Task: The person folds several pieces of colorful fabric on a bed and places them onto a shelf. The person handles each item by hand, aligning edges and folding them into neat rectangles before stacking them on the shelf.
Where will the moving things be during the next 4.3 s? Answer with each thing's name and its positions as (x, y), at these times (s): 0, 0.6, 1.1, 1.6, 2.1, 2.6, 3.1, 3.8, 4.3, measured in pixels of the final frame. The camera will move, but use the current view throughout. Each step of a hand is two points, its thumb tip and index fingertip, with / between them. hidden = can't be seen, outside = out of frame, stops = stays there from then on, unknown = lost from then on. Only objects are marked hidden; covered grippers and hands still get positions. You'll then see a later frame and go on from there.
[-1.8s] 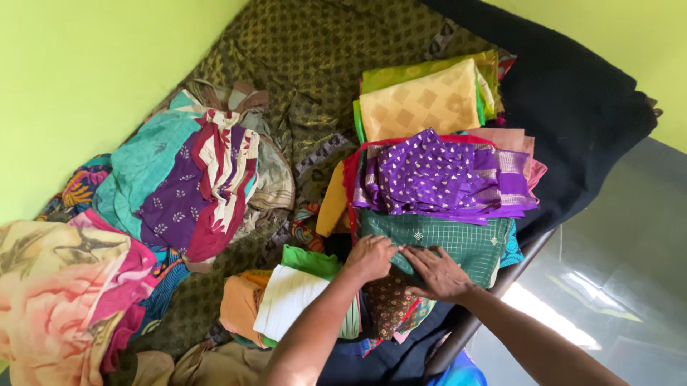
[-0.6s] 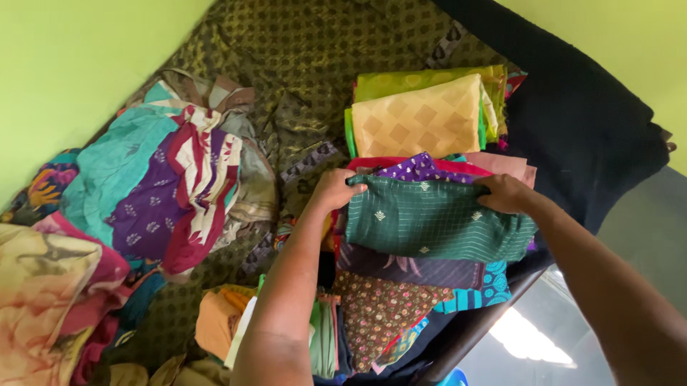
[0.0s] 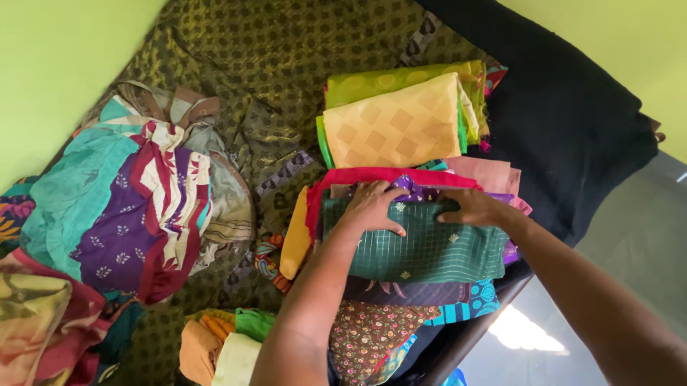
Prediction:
green checked sari with purple inner fabric: (416, 239) (421, 233) (423, 229) (426, 222) (428, 218) (426, 214) (425, 215) (426, 209) (422, 208)
left hand: (403, 236)/(404, 189) (406, 196)/(398, 198) (403, 194)/(384, 194) (414, 179)/(405, 176) (418, 175)/(407, 178) (378, 162)/(358, 172) (386, 153)/(389, 140) (429, 201)/(424, 170) (413, 193)/(400, 164)
right hand: (444, 219)/(441, 204) (436, 201)/(437, 195) (445, 188)/(447, 183) (447, 182)/(448, 175) (448, 177)/(451, 172) (448, 175)/(452, 173) (444, 181)/(449, 180) (441, 175)/(444, 163) (433, 199)/(441, 171)

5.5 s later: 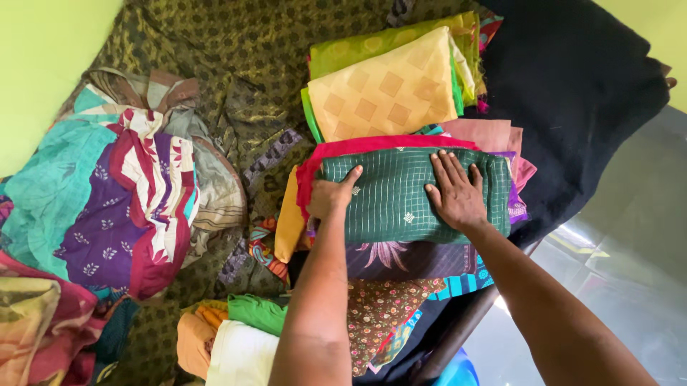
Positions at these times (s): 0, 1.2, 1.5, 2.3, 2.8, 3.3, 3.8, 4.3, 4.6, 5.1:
green checked sari with purple inner fabric: (411, 197) (415, 197) (415, 193) (404, 196) (422, 206) (572, 285) outside outside outside hidden
left hand: (362, 170)/(321, 189) (342, 172)/(322, 172) (334, 174)/(313, 174) (334, 177)/(308, 186) (340, 184)/(318, 184) (445, 183)/(409, 172) outside outside unknown
right hand: (428, 187)/(435, 155) (459, 184)/(471, 153) (473, 169)/(482, 150) (452, 173)/(469, 168) (505, 176)/(527, 153) outside outside outside outside unknown

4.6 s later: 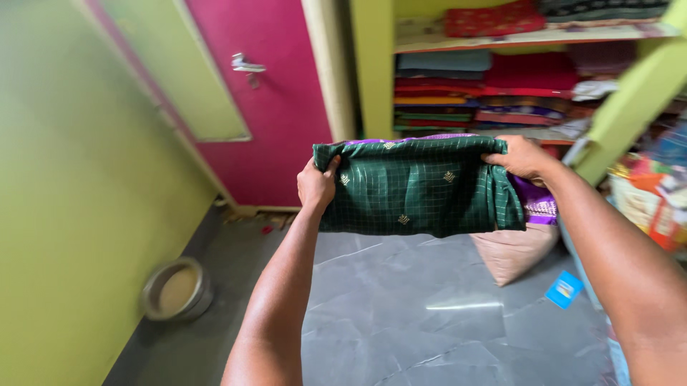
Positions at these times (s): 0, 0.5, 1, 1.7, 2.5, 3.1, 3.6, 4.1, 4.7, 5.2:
green checked sari with purple inner fabric: (414, 187) (499, 137) (553, 103) (602, 33) outside outside (611, 4) outside (618, 12) (617, 20)
left hand: (338, 156)/(327, 158) (432, 98)/(419, 101) (488, 69)/(470, 74) (536, 6)/(517, 14) outside outside outside outside outside outside
right hand: (484, 161)/(482, 154) (574, 112)/(573, 103) (630, 75)/(634, 67) outside outside outside outside outside outside outside

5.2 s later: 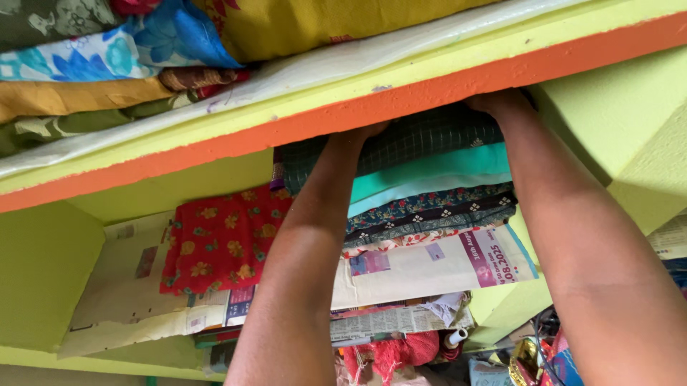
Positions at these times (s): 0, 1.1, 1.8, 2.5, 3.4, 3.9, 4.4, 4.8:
green checked sari with purple inner fabric: (410, 138) (413, 137) (417, 127) (390, 116) (357, 87) (383, 108) (403, 115) (402, 112)
left hand: (397, 87)/(383, 71) (404, 82)/(392, 72) (395, 84)/(386, 72) (336, 93)/(317, 78) (302, 133)/(299, 84) (335, 73)/(328, 60) (393, 71)/(381, 54) (394, 64)/(377, 42)
right hand: (453, 66)/(459, 49) (456, 74)/(465, 60) (432, 67)/(442, 47) (437, 63)/(438, 42) (455, 85)/(426, 53) (426, 60)/(421, 49) (409, 60)/(416, 41) (405, 54)/(412, 33)

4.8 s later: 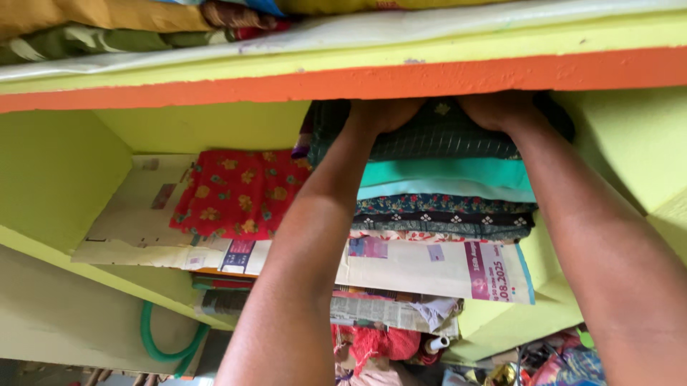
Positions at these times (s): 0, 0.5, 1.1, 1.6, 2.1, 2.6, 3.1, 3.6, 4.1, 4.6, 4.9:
green checked sari with purple inner fabric: (438, 129) (426, 136) (404, 113) (416, 35) (416, 35) hidden hidden hidden hidden hidden hidden
left hand: (437, 79)/(422, 54) (409, 114)/(402, 78) (273, 185)/(261, 148) (247, 180)/(212, 123) (215, 229)/(160, 172) (118, 375)/(16, 337) unknown
right hand: (449, 71)/(460, 50) (433, 84)/(450, 55) (483, 122)/(485, 90) (367, 125)/(354, 71) (291, 173)/(261, 117) (190, 288)/(127, 239) outside unknown

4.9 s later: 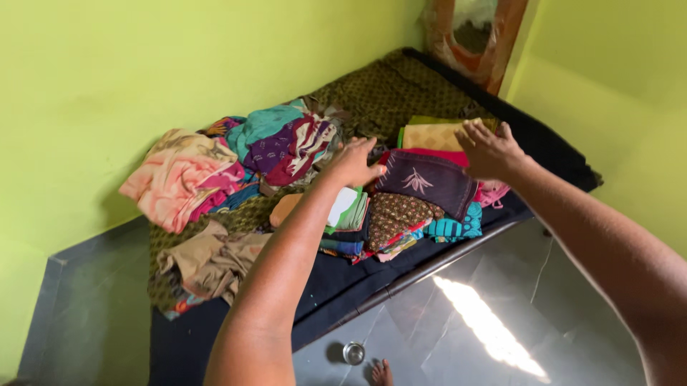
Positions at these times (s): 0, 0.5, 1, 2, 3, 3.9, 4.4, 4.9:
dark purple sari with leaf motif: (426, 182) (426, 182) (426, 182) (403, 186) (406, 192) (409, 186) (433, 131) (424, 144)
left hand: (380, 172)/(367, 142) (378, 134)/(371, 110) (397, 152)/(395, 132) (398, 174)/(399, 158) (385, 188)/(380, 186) (389, 167)/(384, 162) (412, 130)/(415, 123) (382, 150)/(384, 145)
right hand: (464, 175)/(457, 134) (451, 140)/(449, 110) (454, 164)/(460, 145) (433, 177)/(435, 171) (431, 193)/(429, 188) (439, 180)/(441, 180) (467, 142)/(465, 138) (460, 155)/(461, 159)

